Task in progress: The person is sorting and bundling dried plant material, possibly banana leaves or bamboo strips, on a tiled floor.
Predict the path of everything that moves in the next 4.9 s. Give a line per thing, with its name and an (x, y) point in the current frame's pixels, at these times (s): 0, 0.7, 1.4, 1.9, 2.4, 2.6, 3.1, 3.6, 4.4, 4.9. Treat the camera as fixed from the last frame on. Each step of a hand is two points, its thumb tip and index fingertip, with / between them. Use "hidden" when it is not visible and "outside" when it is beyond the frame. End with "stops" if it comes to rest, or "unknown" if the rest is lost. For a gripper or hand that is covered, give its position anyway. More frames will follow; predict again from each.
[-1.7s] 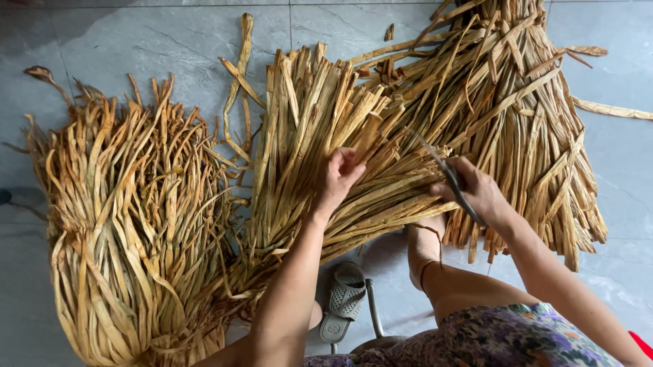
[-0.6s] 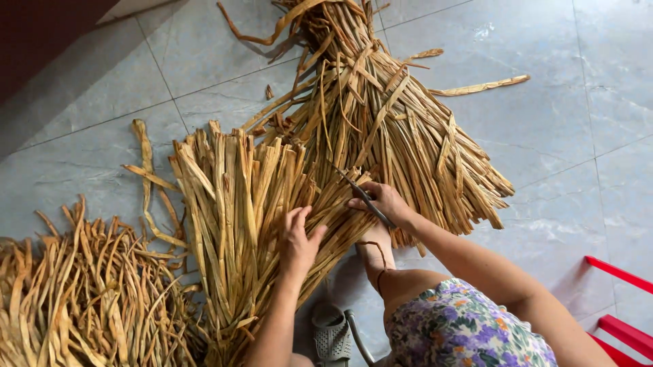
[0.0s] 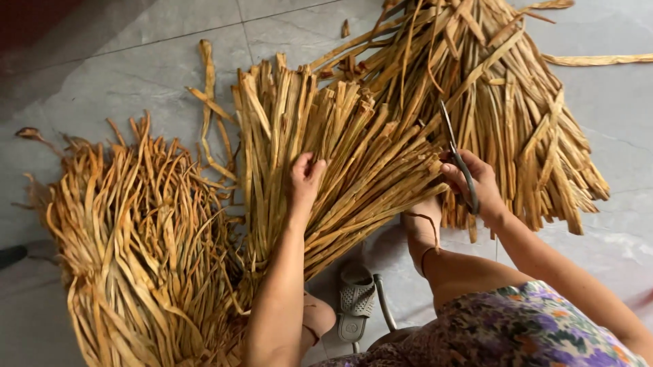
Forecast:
bundle of trimmed dried stalks: (311, 173) (310, 169) (312, 166) (321, 174) (308, 170) (307, 167) (301, 162) (306, 163) (303, 165) (299, 159)
black-handled scissors: (457, 158) (455, 158) (453, 160) (454, 164) (447, 169) (416, 182) (420, 180) (423, 177) (448, 162) (445, 148)
left hand: (325, 161)/(324, 157) (368, 206)/(364, 177) (312, 174)/(300, 188) (340, 120)/(312, 92) (349, 191)/(347, 183) (343, 180)/(340, 171) (347, 139)/(344, 140) (357, 207)/(349, 197) (340, 205)/(345, 172) (306, 196)/(301, 156)
right hand: (443, 166)/(441, 158) (441, 166)/(439, 160) (441, 170)/(440, 163) (440, 173)/(439, 167) (434, 182)/(438, 167) (411, 195)/(417, 169) (412, 195)/(417, 172) (415, 193)/(420, 170) (434, 176)/(434, 164) (442, 176)/(456, 148)

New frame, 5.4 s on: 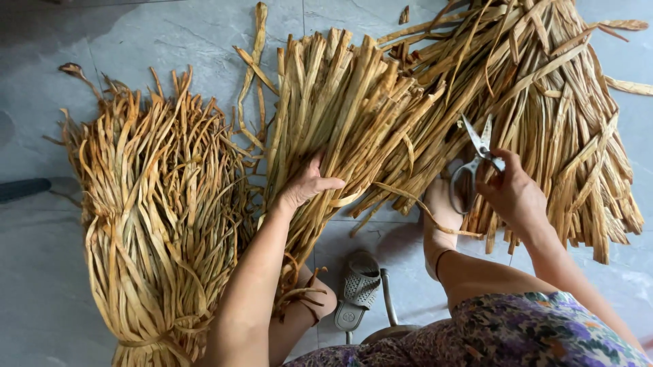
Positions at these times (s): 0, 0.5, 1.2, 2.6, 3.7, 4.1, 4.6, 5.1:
bundle of trimmed dried stalks: (326, 143) (334, 137) (300, 170) (310, 168) stops
black-handled scissors: (480, 158) (529, 149) (497, 138) stops
long wavy dried strand: (248, 76) (248, 76) (248, 76) (248, 76) outside hidden hidden hidden
short dried strand: (256, 70) (256, 70) (256, 70) (256, 70) outside hidden hidden hidden
thin curved dried strand: (418, 204) (418, 204) (402, 207) (406, 233) (424, 234) (421, 228) (411, 227) (408, 228)
left hand: (340, 181)/(338, 141) (334, 177)/(342, 156) (350, 185)/(348, 158) (284, 124)/(279, 119) outside (326, 174)/(319, 152) (291, 119)/(288, 119) (304, 102)/(301, 99)
right hand: (478, 182)/(497, 151) (496, 165)/(507, 154) (421, 212)/(418, 203) (424, 229)/(409, 218) (417, 218)/(404, 211) (415, 215)/(403, 209) (405, 217)/(392, 210) (398, 220)/(387, 215)

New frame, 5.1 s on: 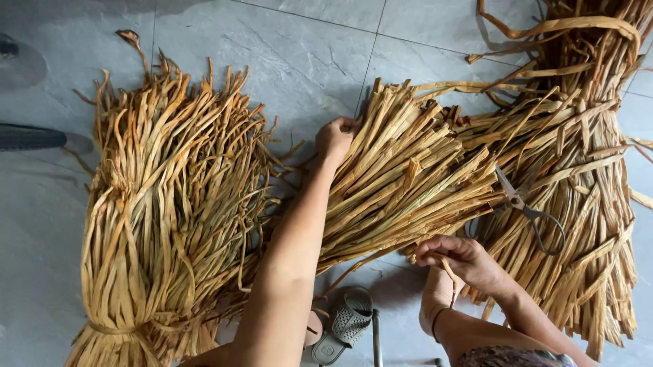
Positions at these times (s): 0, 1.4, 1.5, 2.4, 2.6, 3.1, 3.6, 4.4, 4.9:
bundle of trimmed dried stalks: (393, 183) (391, 278) (396, 305) outside outside outside outside outside outside
thin curved dried strand: (449, 270) (409, 220) (414, 236) outside outside outside outside outside outside
left hand: (356, 126)/(353, 122) (398, 241)/(395, 235) (400, 261)/(404, 255) outside outside outside outside outside outside
right hand: (431, 259)/(419, 251) (400, 271)/(382, 207) (396, 274)/(387, 231) outside outside outside outside outside outside

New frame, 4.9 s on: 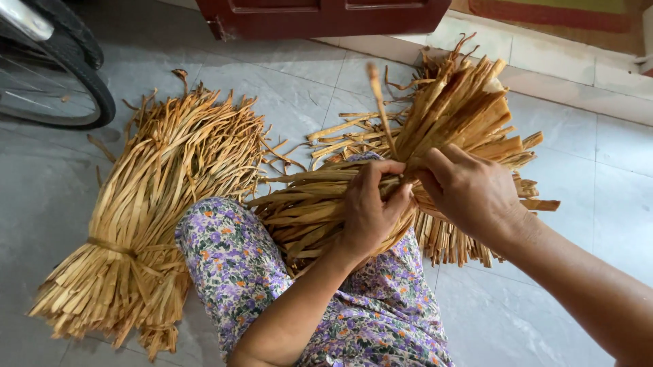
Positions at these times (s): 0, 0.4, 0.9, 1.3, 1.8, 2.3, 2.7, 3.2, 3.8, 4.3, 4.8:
bundle of trimmed dried stalks: (398, 183) (404, 183) (395, 185) (396, 189) (397, 187) (394, 193) (393, 192) (378, 186) (365, 214) (370, 217) (352, 218)
thin curved dried strand: (403, 173) (404, 177) (401, 179) (404, 189) (391, 188) (387, 193) (382, 212) (369, 223) (340, 249) stops
left hand: (410, 185)/(398, 174) (401, 186)/(396, 179) (408, 203)/(397, 187) (406, 198)/(393, 191) (383, 195)/(376, 189) (376, 181)/(344, 161) (408, 184)/(383, 135) (367, 194)/(328, 151) (248, 253)/(232, 226) (378, 234)/(375, 219) (325, 218)/(317, 212)
right hand: (417, 175)/(427, 170) (409, 201)/(415, 189) (414, 189)/(415, 186) (422, 199)/(421, 183) (545, 232)/(525, 237) (443, 240)/(428, 207) (428, 202)/(423, 185) (442, 205)/(439, 200) (431, 195)/(428, 189) (471, 219)/(468, 209) (455, 342)/(468, 273)

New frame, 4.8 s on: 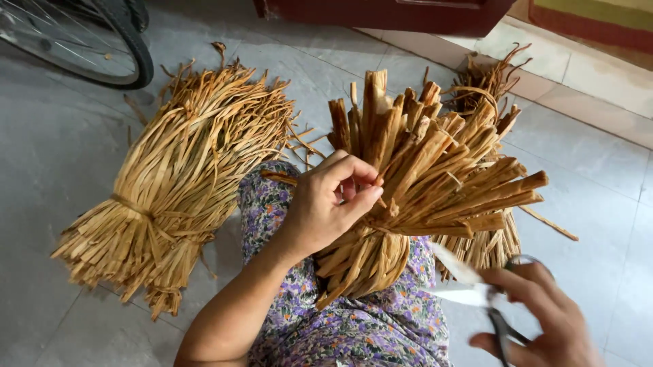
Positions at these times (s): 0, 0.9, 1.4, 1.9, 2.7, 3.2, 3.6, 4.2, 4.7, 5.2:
bundle of trimmed dried stalks: (398, 199) (394, 208) (402, 212) (425, 202) (378, 244) (371, 251) (379, 270) (382, 264) (375, 246) (379, 250)
black-handled scissors: (492, 298) (454, 256) hidden hidden hidden hidden hidden hidden hidden hidden
thin curved dried strand: (377, 226) (377, 226) (383, 238) (402, 234) hidden hidden hidden hidden hidden hidden
left hand: (380, 192)/(373, 185) (346, 207)/(342, 205) (358, 234)/(359, 182) (406, 175)/(419, 116) (368, 283)/(362, 167) (365, 257)/(355, 168) (360, 302)/(356, 184) (373, 239)/(400, 236) (389, 266)/(400, 218) (384, 265)/(394, 238)
right hand: (478, 334)/(503, 271) (442, 289)/(451, 240) (460, 253)/(487, 228) (484, 232)/(462, 167) (386, 248)/(386, 210) (388, 291)/(394, 196) (456, 299)/(422, 210) (388, 266)/(392, 215) (377, 235)/(393, 175) (463, 153)/(453, 153)

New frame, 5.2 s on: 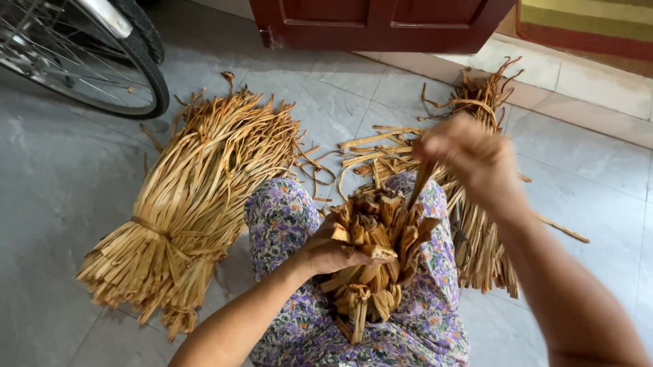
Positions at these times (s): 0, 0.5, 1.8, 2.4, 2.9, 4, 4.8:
bundle of trimmed dried stalks: (372, 250) (371, 251) (376, 252) (389, 252) (381, 244) (377, 265) (389, 256)
long flat dried strand: (420, 183) hidden (298, 208) (415, 291) (401, 264) (387, 286) (401, 252)
left hand: (378, 264)/(385, 237) (383, 266)/(384, 226) (265, 209)/(288, 201) (383, 318)/(392, 300) (374, 313)/(386, 275) (304, 273)/(319, 300) (298, 207)/(306, 203)
right hand: (429, 146)/(423, 148) (488, 44)/(479, 54) (538, 199)/(532, 201) outside/(409, 354) (376, 330)/(354, 318) (512, 271)/(505, 309) (433, 166)/(424, 175)

